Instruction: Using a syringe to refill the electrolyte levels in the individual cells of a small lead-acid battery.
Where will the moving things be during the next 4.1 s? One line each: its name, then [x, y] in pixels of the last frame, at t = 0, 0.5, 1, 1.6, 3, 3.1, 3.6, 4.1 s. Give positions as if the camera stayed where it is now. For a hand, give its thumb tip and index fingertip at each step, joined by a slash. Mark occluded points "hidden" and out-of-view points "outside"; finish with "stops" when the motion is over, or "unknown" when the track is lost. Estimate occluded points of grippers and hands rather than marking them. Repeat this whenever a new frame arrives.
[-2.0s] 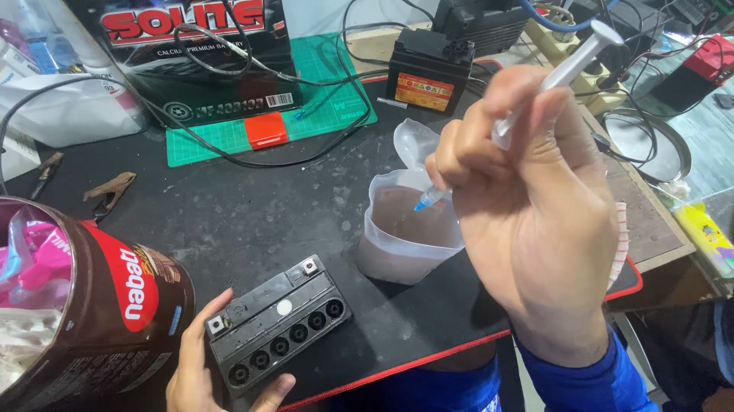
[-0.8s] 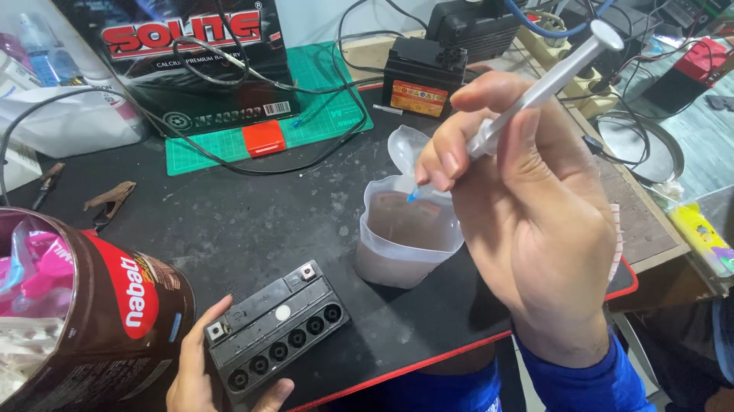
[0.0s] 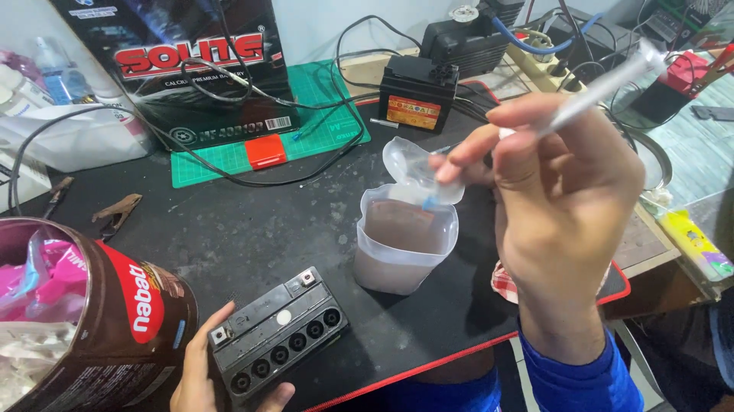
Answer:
clear syringe with white plunger and blue needle hub: [528, 132] [562, 144] [409, 255] [251, 345] [228, 346] [227, 347] [230, 332] [263, 299]
left hand: [297, 383]/[231, 305] [296, 379]/[238, 313] [285, 382]/[226, 319] [287, 376]/[233, 310] stops
right hand: [510, 134]/[501, 121] [582, 126]/[580, 91] [436, 254]/[461, 258] [198, 388]/[321, 330] [205, 336]/[285, 331] [205, 340]/[284, 333] [128, 389]/[313, 305] [239, 272]/[313, 278]

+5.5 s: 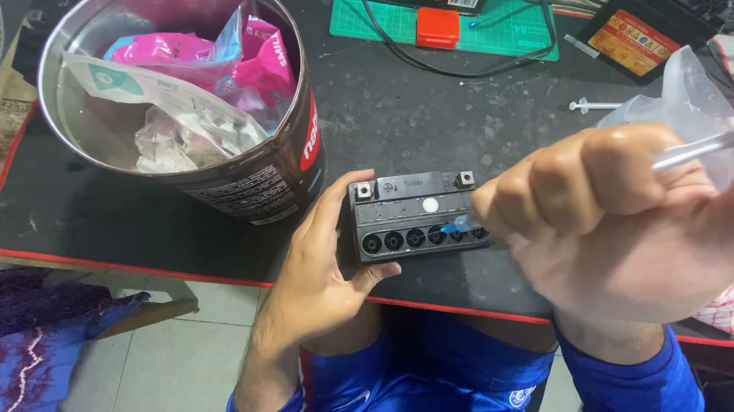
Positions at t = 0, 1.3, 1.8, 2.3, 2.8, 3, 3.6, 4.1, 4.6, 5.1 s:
clear syringe with white plunger and blue needle hub: [596, 183] [628, 194] [601, 199] [607, 207] [631, 216] [613, 218] [639, 220] [634, 221] [636, 220] [612, 225]
right hand: [727, 159]/[635, 199] outside/[678, 208] outside/[656, 218] outside/[673, 230] outside/[695, 241] outside/[680, 240] outside/[720, 257] outside/[701, 258] [732, 232]/[709, 258] [717, 221]/[683, 255]

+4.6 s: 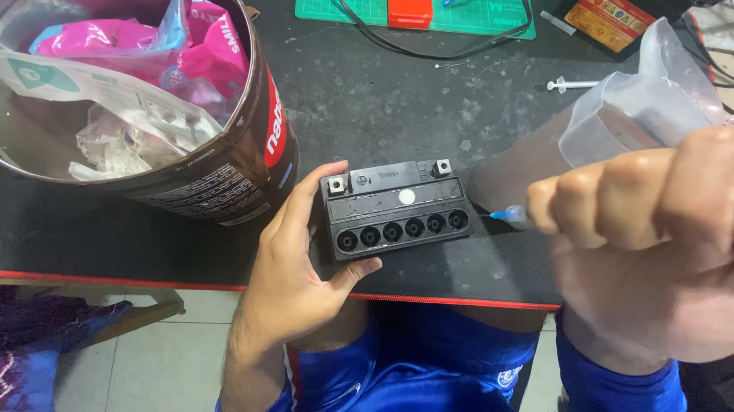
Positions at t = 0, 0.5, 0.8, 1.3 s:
clear syringe with white plunger and blue needle hub: [614, 206] [588, 213] [580, 216] [571, 219]
right hand: [713, 217]/[688, 243] [697, 207]/[662, 242] [677, 196]/[643, 217] [663, 232]/[636, 215]

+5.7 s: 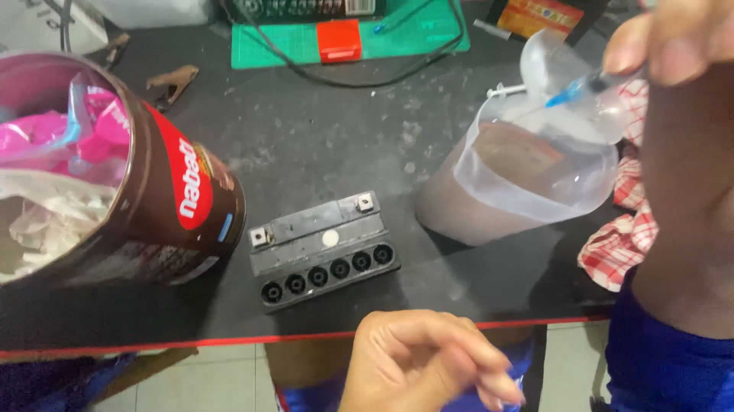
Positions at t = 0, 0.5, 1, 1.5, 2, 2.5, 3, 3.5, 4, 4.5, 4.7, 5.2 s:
clear syringe with white plunger and blue needle hub: [631, 71] [687, 41] [712, 30] outside outside outside outside [728, 79] [710, 85] [695, 93] [690, 86] [688, 84]
left hand: [476, 347]/[501, 367] [459, 310]/[500, 287] [505, 328]/[490, 330] [468, 321]/[495, 343] [488, 309]/[497, 303] [467, 304]/[449, 333] [512, 331]/[503, 266] [704, 88]/[684, 114] [670, 103]/[680, 101] [641, 116]/[649, 105] [642, 120]/[640, 109] [664, 89]/[664, 104]
right hand: [676, 21]/[626, 66] outside outside outside outside outside outside outside/[716, 134] outside/[723, 128] outside/[727, 117] outside/[704, 109] outside/[674, 130]

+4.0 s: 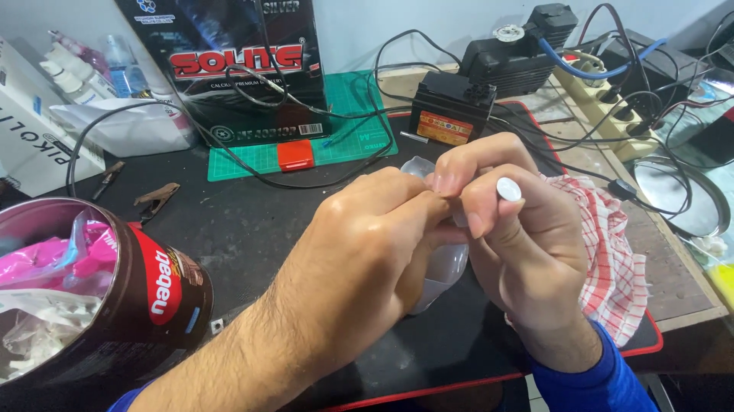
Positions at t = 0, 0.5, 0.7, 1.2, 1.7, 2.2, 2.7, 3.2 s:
clear syringe with white plunger and blue needle hub: [461, 215] [460, 217] [454, 215] [446, 217] [444, 223] [443, 220] [430, 218] [457, 222]
left hand: [453, 222]/[462, 219] [448, 227]/[455, 219] [445, 231]/[446, 223] [443, 217]/[440, 227] [437, 226]/[452, 224] [440, 237]/[436, 225] [429, 232]/[433, 203] [447, 236]/[449, 222]
right hand: [505, 200]/[473, 238] [509, 196]/[474, 232] [503, 196]/[462, 228] [484, 202]/[453, 239] [489, 207]/[456, 244] [491, 201]/[453, 230] [456, 208]/[422, 201] [510, 204]/[477, 214]

